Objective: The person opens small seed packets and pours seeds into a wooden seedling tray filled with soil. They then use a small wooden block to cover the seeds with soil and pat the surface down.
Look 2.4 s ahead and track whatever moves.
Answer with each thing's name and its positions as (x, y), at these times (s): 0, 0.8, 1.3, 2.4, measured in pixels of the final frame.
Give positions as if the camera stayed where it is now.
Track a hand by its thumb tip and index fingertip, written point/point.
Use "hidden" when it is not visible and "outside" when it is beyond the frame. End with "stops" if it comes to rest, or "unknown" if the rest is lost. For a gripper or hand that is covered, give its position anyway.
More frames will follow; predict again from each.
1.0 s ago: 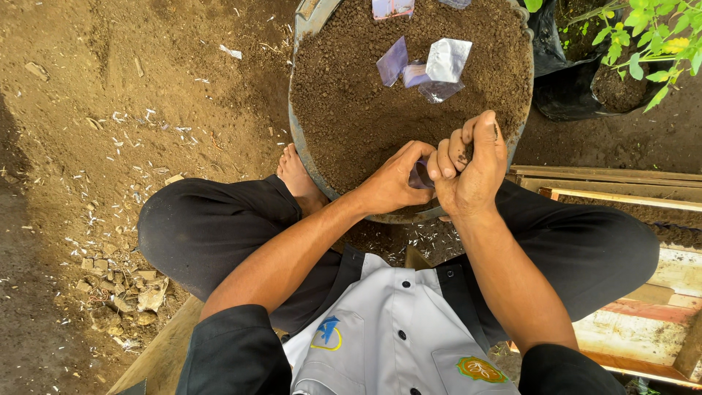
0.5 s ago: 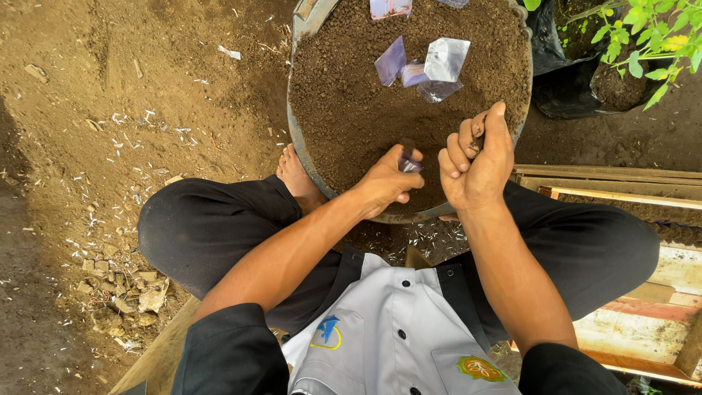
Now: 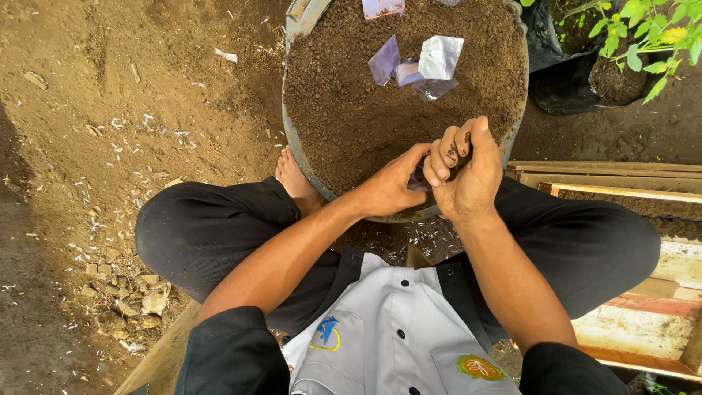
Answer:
small purple plastic bag: (419, 178) (412, 163) (409, 165) (394, 151)
left hand: (421, 189)/(442, 145) (420, 183)/(438, 126) (405, 127)/(425, 153) (396, 125)/(406, 137)
right hand: (486, 119)/(461, 150) (433, 173)/(423, 158) (420, 173)/(413, 177) (412, 141)/(411, 153)

